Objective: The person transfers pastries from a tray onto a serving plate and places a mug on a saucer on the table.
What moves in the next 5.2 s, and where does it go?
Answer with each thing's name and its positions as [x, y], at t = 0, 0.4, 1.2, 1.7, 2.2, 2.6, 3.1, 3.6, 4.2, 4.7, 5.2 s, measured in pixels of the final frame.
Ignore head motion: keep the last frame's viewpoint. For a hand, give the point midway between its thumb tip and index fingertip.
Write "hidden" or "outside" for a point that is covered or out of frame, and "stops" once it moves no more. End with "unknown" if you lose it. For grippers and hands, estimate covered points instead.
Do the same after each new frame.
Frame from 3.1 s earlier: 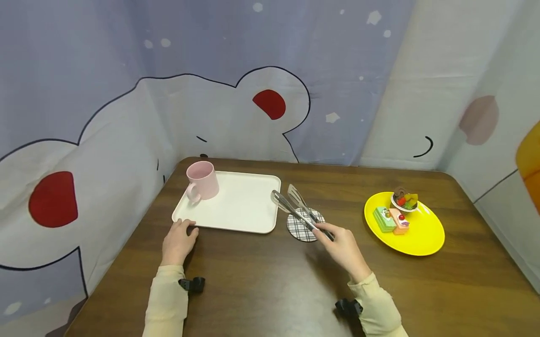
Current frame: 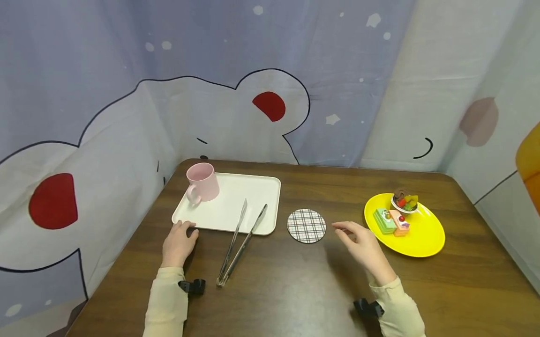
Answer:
pink mug: [202, 183] [202, 183] [202, 183] [202, 183] [202, 183] [202, 183] [206, 185] [203, 193] [203, 190] [227, 184] [261, 189]
left hand: [195, 227] [194, 227] [195, 228] [194, 220] [184, 196] [193, 192] [202, 196] [197, 202] [191, 199] [212, 196] [245, 199]
right hand: [331, 227] [382, 235] [426, 249] stops

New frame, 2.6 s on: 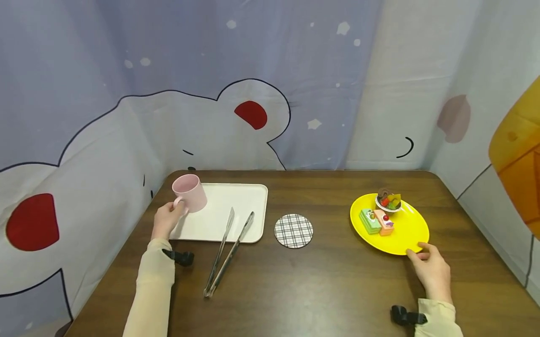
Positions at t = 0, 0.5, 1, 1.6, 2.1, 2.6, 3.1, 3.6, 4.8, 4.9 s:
pink mug: [190, 194] [192, 196] [189, 204] [189, 201] [211, 193] [245, 196] [270, 200] [284, 208] [294, 217] [294, 217]
left hand: [180, 203] [188, 206] [183, 213] [176, 210] [196, 206] [229, 207] [252, 209] [267, 215] [275, 225] [275, 226]

